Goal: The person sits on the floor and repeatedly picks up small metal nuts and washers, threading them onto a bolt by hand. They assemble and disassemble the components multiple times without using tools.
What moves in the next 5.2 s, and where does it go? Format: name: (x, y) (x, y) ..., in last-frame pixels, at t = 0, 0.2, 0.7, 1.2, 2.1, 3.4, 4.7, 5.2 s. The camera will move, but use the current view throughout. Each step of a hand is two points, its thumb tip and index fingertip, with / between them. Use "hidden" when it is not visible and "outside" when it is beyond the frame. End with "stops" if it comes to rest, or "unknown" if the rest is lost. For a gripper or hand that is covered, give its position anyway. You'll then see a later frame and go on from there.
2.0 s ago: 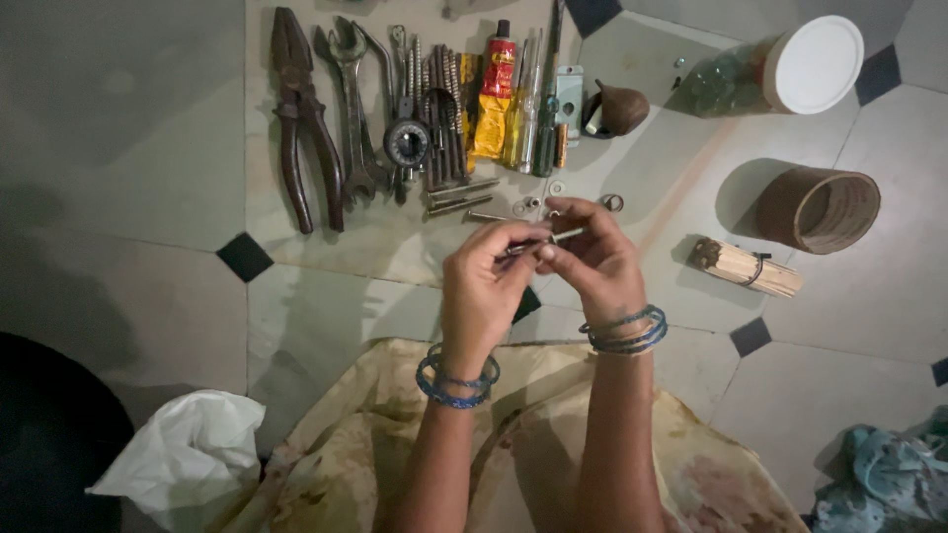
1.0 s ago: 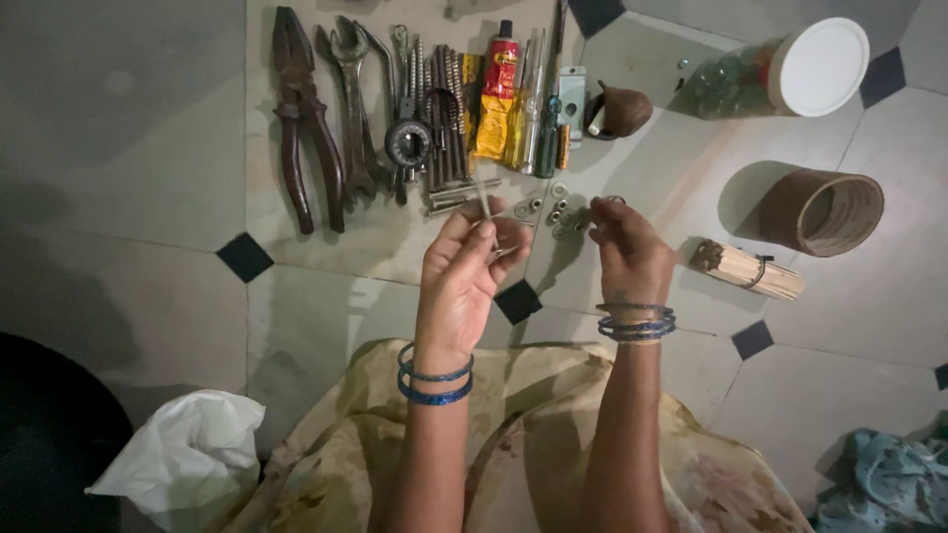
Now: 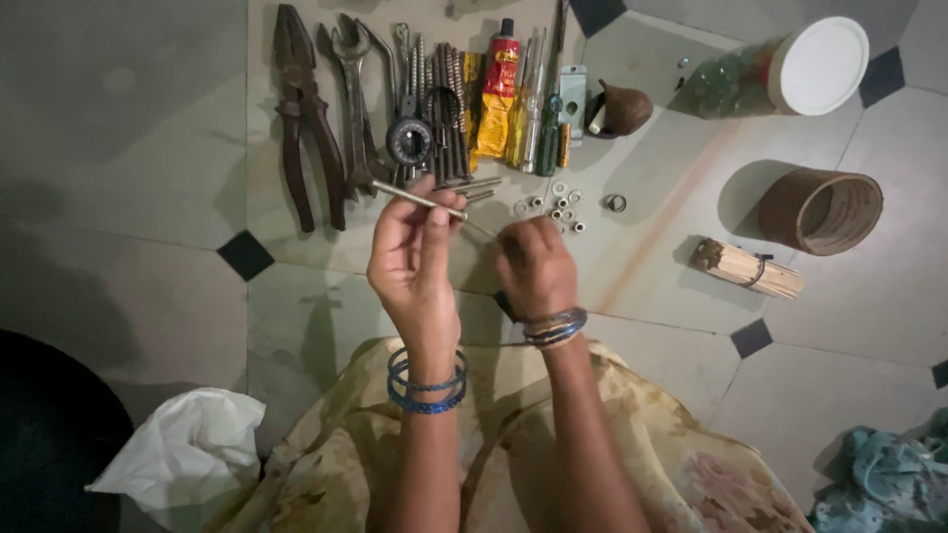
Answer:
long steel bolt: (419, 200) (433, 199) (455, 205) (470, 200) stops
long steel bolt: (483, 231) (479, 231) (467, 230) (460, 224) stops
long steel bolt: (477, 197) (477, 197) (503, 214) (525, 228) (537, 209) (545, 227) (552, 216) (545, 224)
small steel washer: hidden (557, 230) (557, 230) hidden hidden (605, 211) (531, 231) (533, 242)
left hand: (438, 214)/(426, 183) (449, 210)/(445, 196) (450, 224)/(447, 204) (451, 223)/(446, 202) (518, 235)/(529, 227) (514, 241)/(520, 227) (526, 243)/(526, 231) (533, 251)/(536, 227)
right hand: (506, 247)/(508, 235) (489, 245)/(486, 211) (485, 242)/(491, 227) (544, 229)/(552, 220) (559, 241)/(569, 234) (610, 221)/(615, 198) (545, 237)/(541, 232) (554, 237)/(551, 241)

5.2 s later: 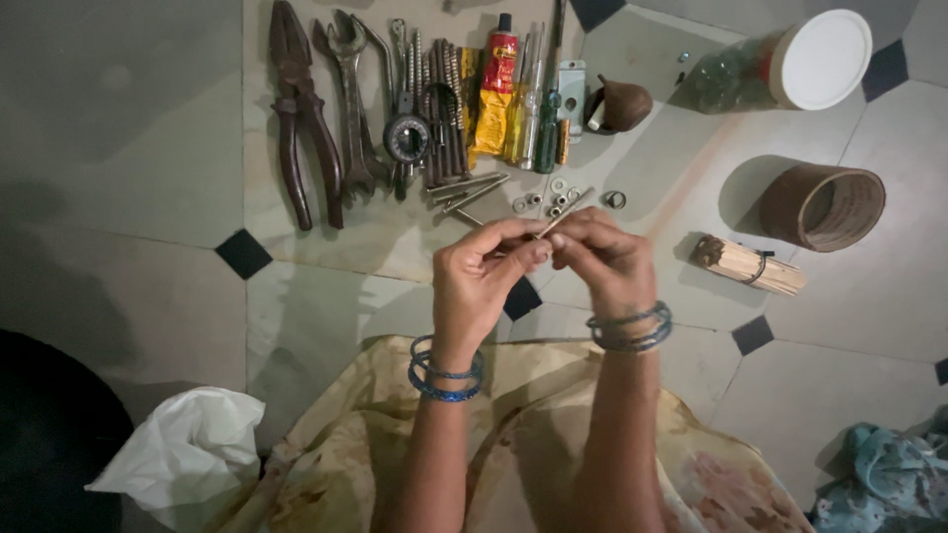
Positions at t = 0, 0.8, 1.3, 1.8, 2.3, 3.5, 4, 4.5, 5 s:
long steel bolt: (563, 215) (535, 209) (555, 234) (556, 233) (558, 243) (553, 225) (540, 224) (565, 235) (548, 226)
steel hex nut: hidden hidden (603, 222) (595, 228) (592, 238) (587, 228) (580, 229) (604, 244) (585, 229)
small steel washer: (539, 237) (527, 240) (519, 243) (518, 241) (523, 251) (519, 221) (503, 216) (531, 227) (514, 223)
left hand: (539, 247)/(542, 222) (511, 241)/(520, 225) (493, 241)/(515, 241) (498, 236)/(520, 235) (504, 245)/(526, 240) (522, 230)/(519, 207) (506, 225)/(505, 200) (532, 237)/(533, 208) (519, 236)/(517, 208)
right hand: (560, 233)/(557, 236) (582, 225)/(591, 214) (610, 235)/(612, 206) (602, 237)/(601, 211) (616, 211)/(589, 237) (598, 213)/(588, 236) (588, 231)/(587, 212) (623, 209)/(598, 240) (597, 230)/(592, 221)

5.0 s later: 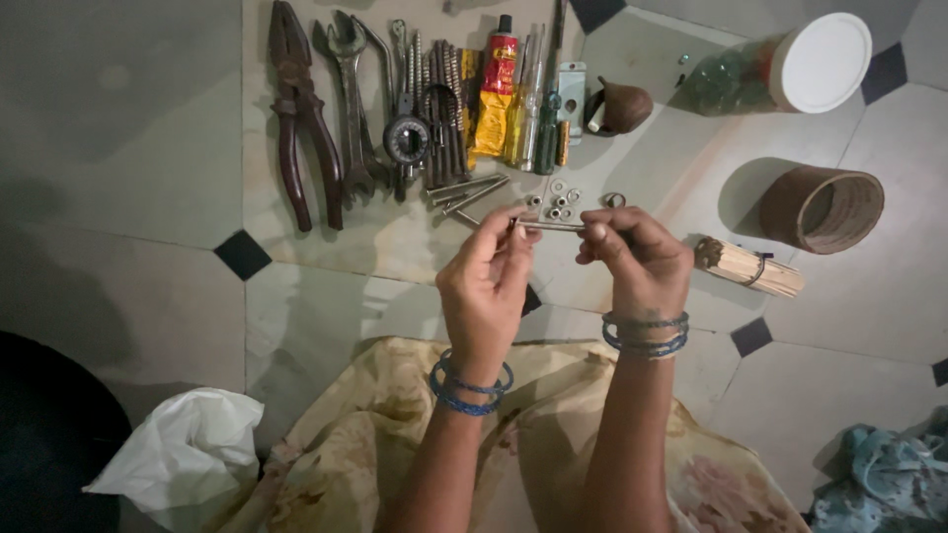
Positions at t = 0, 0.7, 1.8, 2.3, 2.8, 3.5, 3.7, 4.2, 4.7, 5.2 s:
small steel washer: (515, 222) (518, 221) (536, 227) (520, 222) (514, 224) (514, 223) stops
left hand: (521, 235)/(518, 207) (524, 233)/(524, 205) (541, 238)/(542, 213) (528, 229)/(528, 207) (522, 230)/(522, 206) (521, 231)/(521, 210) (532, 238)/(535, 214) (527, 235)/(529, 211) (534, 232)/(535, 208) (526, 230)/(526, 208)
right hand: (599, 229)/(594, 219) (595, 223)/(594, 213) (620, 211)/(597, 238) (584, 234)/(587, 219) (608, 229)/(600, 214) (586, 236)/(590, 220) (611, 213)/(590, 231) (609, 214)/(590, 235) (596, 223)/(586, 230) (582, 237)/(586, 219)

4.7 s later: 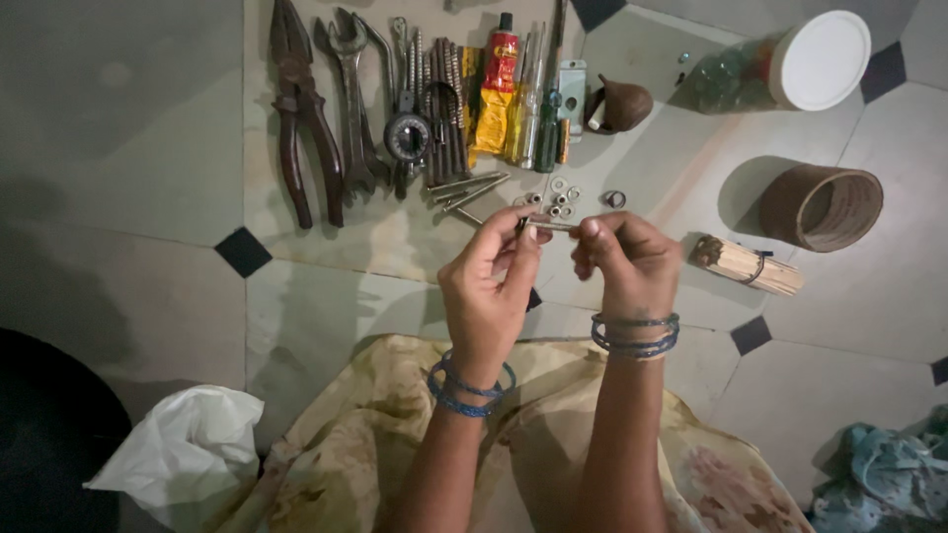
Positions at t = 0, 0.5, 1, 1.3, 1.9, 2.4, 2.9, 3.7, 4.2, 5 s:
left hand: (531, 231)/(532, 208) (524, 230)/(524, 208) (517, 228)/(515, 204) (527, 231)/(527, 209) (529, 235)/(529, 211) (535, 239)/(533, 212) (533, 238)/(533, 213) (522, 231)/(520, 206) (519, 230)/(517, 205) (568, 253)/(563, 264)
right hand: (594, 223)/(583, 229) (580, 237)/(583, 218) (596, 227)/(584, 211) (596, 216)/(583, 230) (613, 210)/(596, 220) (619, 212)/(594, 232) (605, 222)/(593, 234) (601, 227)/(601, 216) (595, 236)/(597, 216) (617, 205)/(583, 200)

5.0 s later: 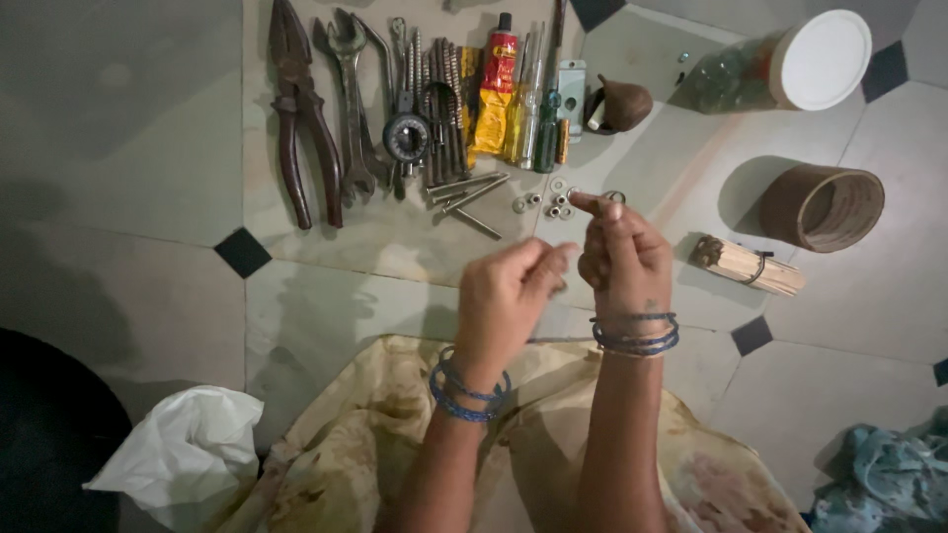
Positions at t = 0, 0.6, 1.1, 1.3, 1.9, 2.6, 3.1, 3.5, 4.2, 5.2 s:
long steel bolt: (552, 229) (552, 237) (559, 243) (554, 241) (559, 238) (554, 233) (554, 230) (545, 229) (570, 214) (559, 227)
steel hex nut: (567, 230) (559, 238) (560, 242) (556, 241) (562, 236) (560, 236) (562, 233) (552, 230) (577, 212) (567, 226)
left hand: (567, 252)/(562, 263) (544, 239)/(545, 221) (544, 237)/(545, 224) (542, 245)/(537, 217) (542, 238)/(545, 222) (540, 233)/(527, 223) (533, 241)/(516, 210) (523, 228)/(518, 219) (553, 243)/(545, 213) (530, 233)/(529, 221)
right hand: (616, 204)/(582, 199) (564, 250)/(566, 228) (557, 254)/(566, 230) (553, 252)/(561, 230) (562, 246)/(570, 224) (556, 243)/(564, 223) (559, 241)/(566, 225) (553, 242)/(557, 218) (591, 219)/(592, 198) (577, 238)/(575, 218)

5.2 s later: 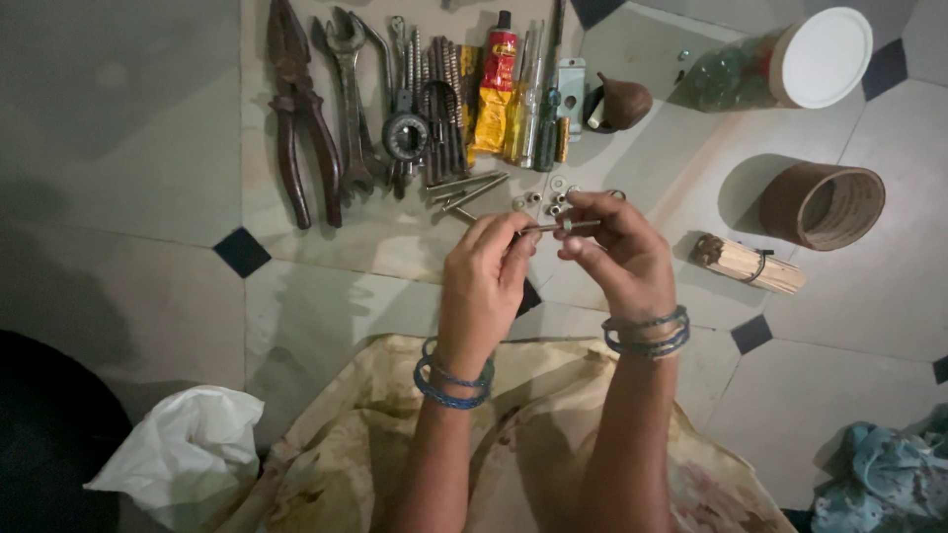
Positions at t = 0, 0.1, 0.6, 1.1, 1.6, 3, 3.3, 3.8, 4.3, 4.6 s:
long steel bolt: (560, 227) (557, 232) (557, 231) (557, 232) (559, 232) (564, 232) (570, 246) (565, 241) (563, 241) (556, 233)
steel hex nut: (567, 225) (565, 232) (566, 229) (567, 231) (568, 232) (565, 232) (585, 246) (577, 241) (574, 239) (562, 232)
left hand: (530, 232)/(530, 221) (538, 237)/(537, 228) (537, 234)/(533, 227) (536, 237)/(535, 229) (538, 235)/(536, 226) (539, 237)/(538, 224) (559, 247)/(557, 239) (551, 245)/(548, 238) (551, 242)/(548, 235) (539, 236)/(538, 229)
right hand: (578, 238)/(576, 217) (578, 240)/(575, 226) (576, 236)/(576, 222) (577, 248)/(578, 223) (578, 248)/(583, 221) (575, 240)/(583, 223) (589, 214)/(578, 245) (580, 221)/(576, 236) (578, 219)/(572, 240) (566, 241)/(569, 227)

